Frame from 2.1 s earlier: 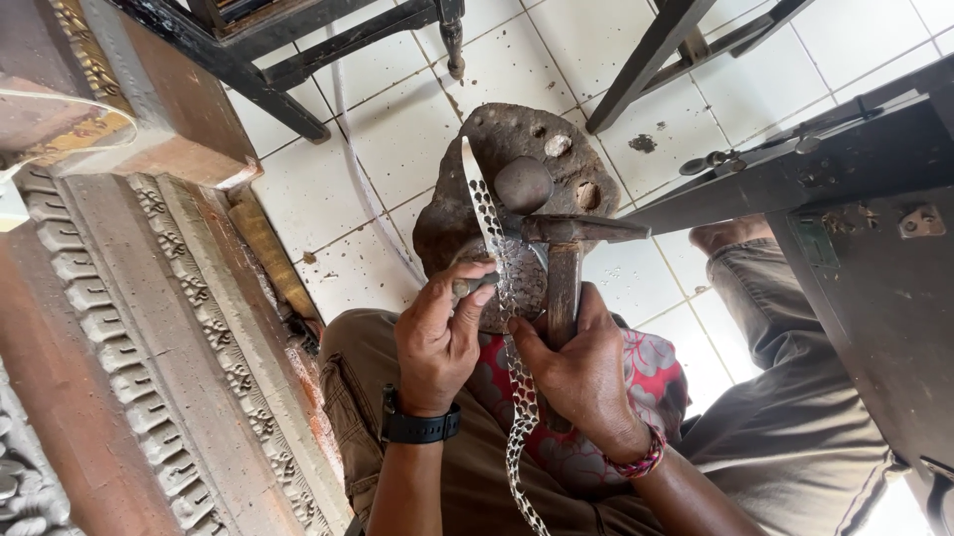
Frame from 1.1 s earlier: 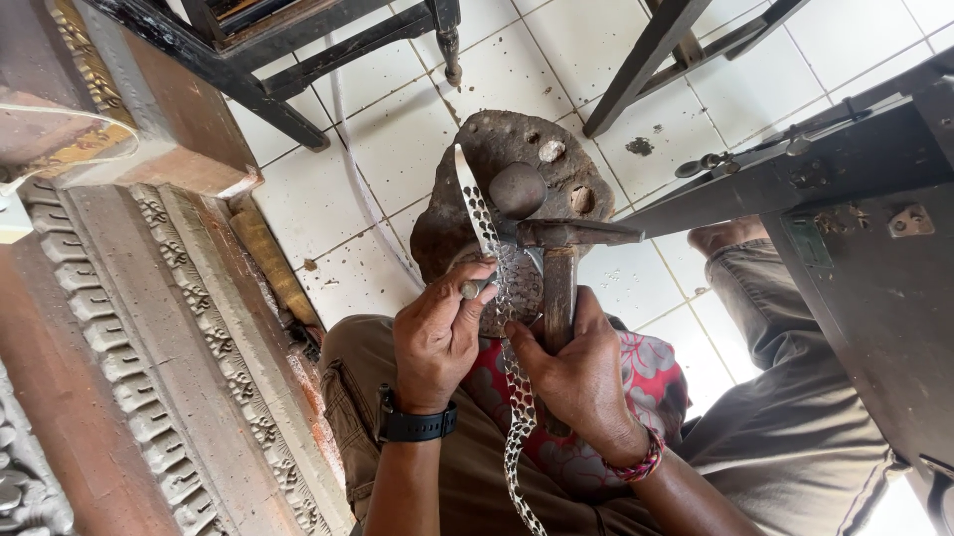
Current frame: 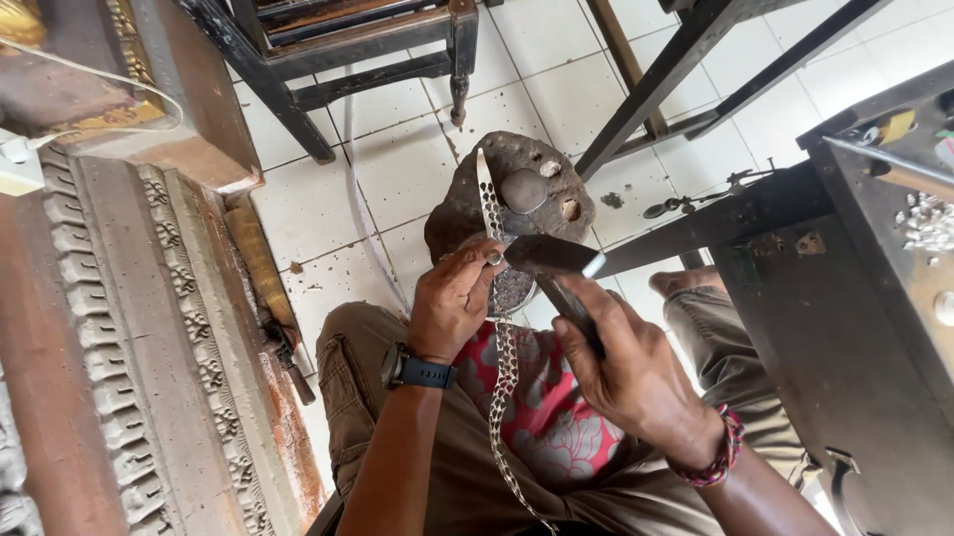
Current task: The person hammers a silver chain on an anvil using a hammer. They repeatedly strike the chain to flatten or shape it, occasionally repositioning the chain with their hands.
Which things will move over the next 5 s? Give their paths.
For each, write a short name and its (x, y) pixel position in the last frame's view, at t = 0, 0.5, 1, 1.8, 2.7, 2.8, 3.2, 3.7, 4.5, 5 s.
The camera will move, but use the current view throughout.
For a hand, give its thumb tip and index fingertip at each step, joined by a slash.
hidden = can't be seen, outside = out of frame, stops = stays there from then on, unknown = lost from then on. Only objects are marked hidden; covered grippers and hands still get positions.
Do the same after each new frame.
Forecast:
wooden-handled hammer: (563, 292) (522, 286) (520, 295) (520, 297) (538, 283) (540, 281) (640, 286) (648, 288) (599, 282) (562, 263)
perforated silver strip: (505, 339) (492, 338) (482, 348) (479, 350) (492, 335) (493, 334) (574, 327) (583, 327) (554, 325) (533, 310)
small metal punch: (493, 258) hidden hidden hidden (402, 253) (400, 270) (443, 271) (493, 271) (438, 251) (454, 246)
round metal anvil block: (505, 283) (505, 283) (505, 283) (505, 283) (505, 283) (505, 283) (493, 280) (519, 258) (521, 250) (521, 250)
left hand: (492, 268)/(500, 244) (477, 271)/(486, 245) (484, 268)/(484, 253) (486, 266)/(491, 251) (421, 264)/(435, 256) (423, 277)/(427, 272) (526, 319)/(469, 281) (561, 290)/(489, 239) (435, 262)/(457, 262) (504, 243)/(473, 254)
right hand: (564, 331)/(570, 279) (529, 324)/(522, 269) (542, 336)/(530, 295) (533, 339)/(532, 285) (493, 316)/(518, 316) (495, 314)/(518, 314) (571, 311)/(598, 310) (585, 315)/(615, 314) (553, 323)/(576, 313) (535, 316)/(551, 295)

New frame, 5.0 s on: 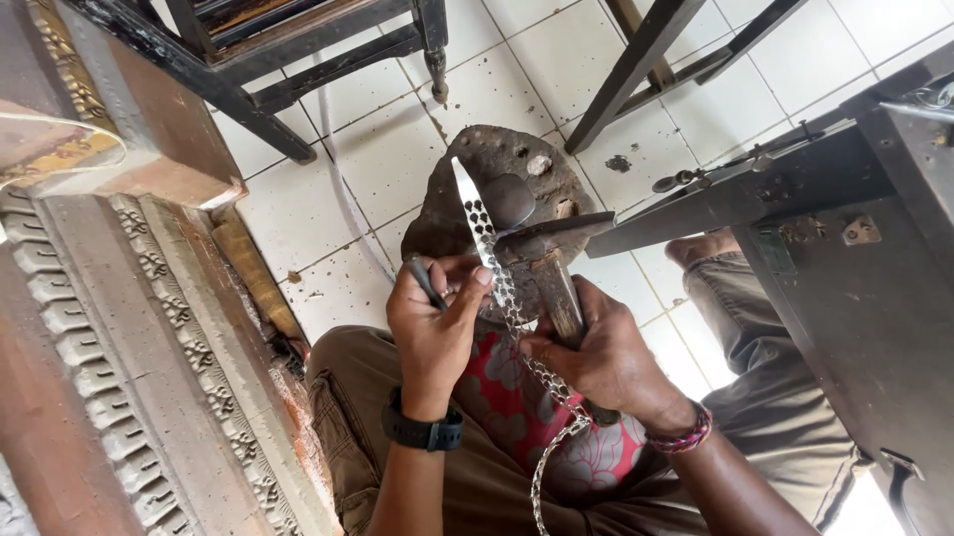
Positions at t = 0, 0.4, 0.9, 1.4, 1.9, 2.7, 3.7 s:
wooden-handled hammer: (556, 283) (572, 308) (569, 319) (569, 314) (564, 310) (562, 307) (603, 310)
perforated silver strip: (526, 345) (534, 363) (537, 369) (539, 368) (543, 379) stops
small metal punch: (426, 283) (440, 296) (451, 286) (455, 296) (488, 309) (497, 306) (500, 307)
left hand: (484, 273)/(450, 289) (487, 285)/(457, 309) (447, 285)/(458, 268) (446, 291)/(456, 283) (503, 314)/(497, 293) (513, 315)/(505, 296) (519, 314)/(514, 297)
right hand: (530, 349)/(546, 322) (545, 361)/(562, 344) (546, 375)/(566, 355) (546, 372)/(566, 359) (547, 362)/(573, 339) (548, 367)/(568, 348) (598, 348)/(601, 342)

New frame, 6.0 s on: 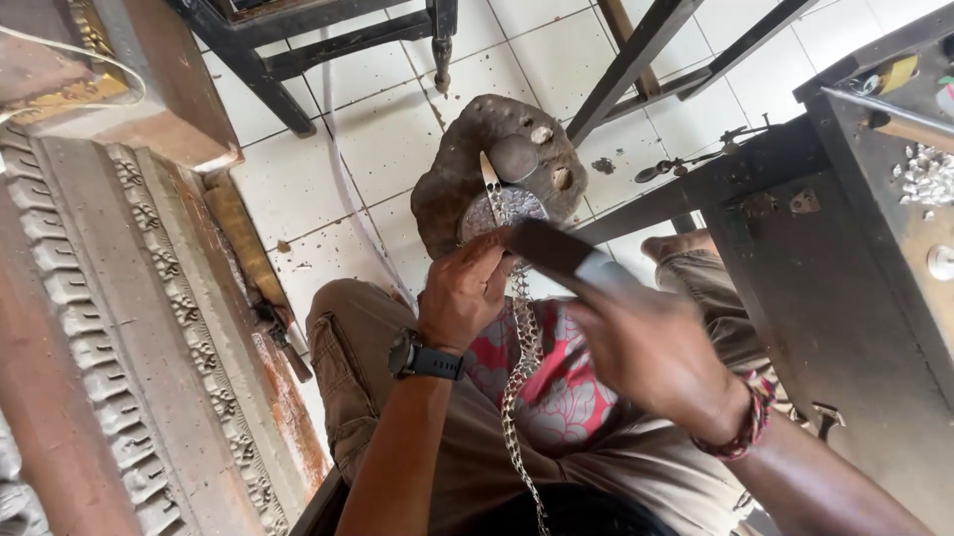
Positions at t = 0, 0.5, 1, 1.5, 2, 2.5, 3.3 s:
wooden-handled hammer: (581, 283) (558, 261) (564, 236) stops
perforated silver strip: (526, 339) (523, 329) (524, 312) (526, 300) stops
small metal punch: hidden hidden (506, 240) (497, 219) stops
left hand: (518, 259)/(515, 242) (510, 253)/(515, 230) (522, 246)/(521, 230) (512, 225)/(513, 214) (512, 228)/(511, 216) stops
right hand: (623, 330)/(626, 304) (569, 307)/(578, 236) (523, 274)/(550, 265) stops

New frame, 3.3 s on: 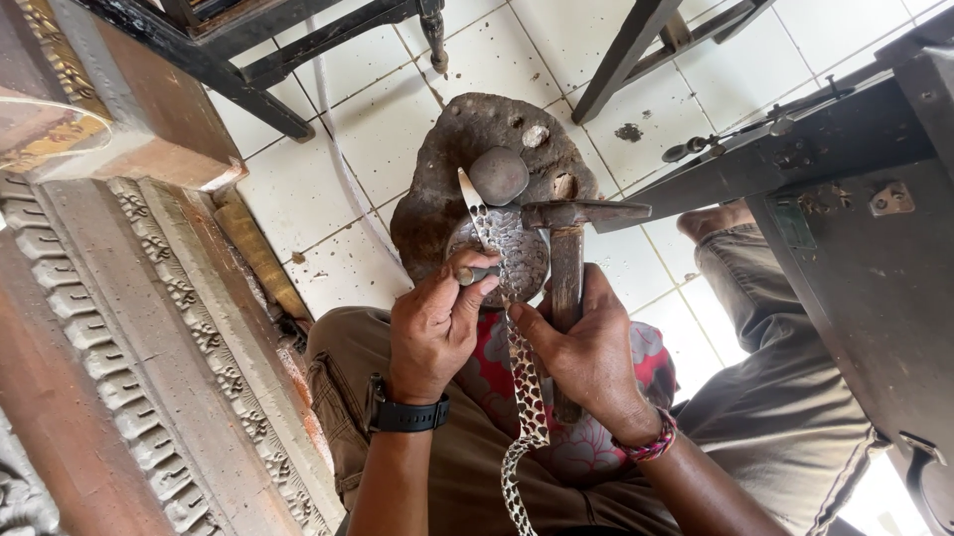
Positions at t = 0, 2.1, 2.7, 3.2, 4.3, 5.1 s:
wooden-handled hammer: (566, 259) (509, 319) (591, 283) (552, 266) (543, 255) (582, 256)
perforated silver strip: (522, 354) (509, 398) (495, 385) (505, 361) (499, 359) (533, 345)
small metal punch: (475, 274) hidden (473, 282) (450, 274) (451, 267) (433, 259)
left hand: (496, 280)/(492, 264) (493, 290)/(487, 274) (490, 290)/(483, 274) (470, 278)/(468, 263) (469, 273)/(467, 259) (441, 264)/(449, 245)
right hand: (525, 308)/(552, 291) (546, 385)/(539, 333) (546, 323)/(599, 274) (503, 306)/(528, 294) (508, 312)/(531, 290) (530, 308)/(562, 303)

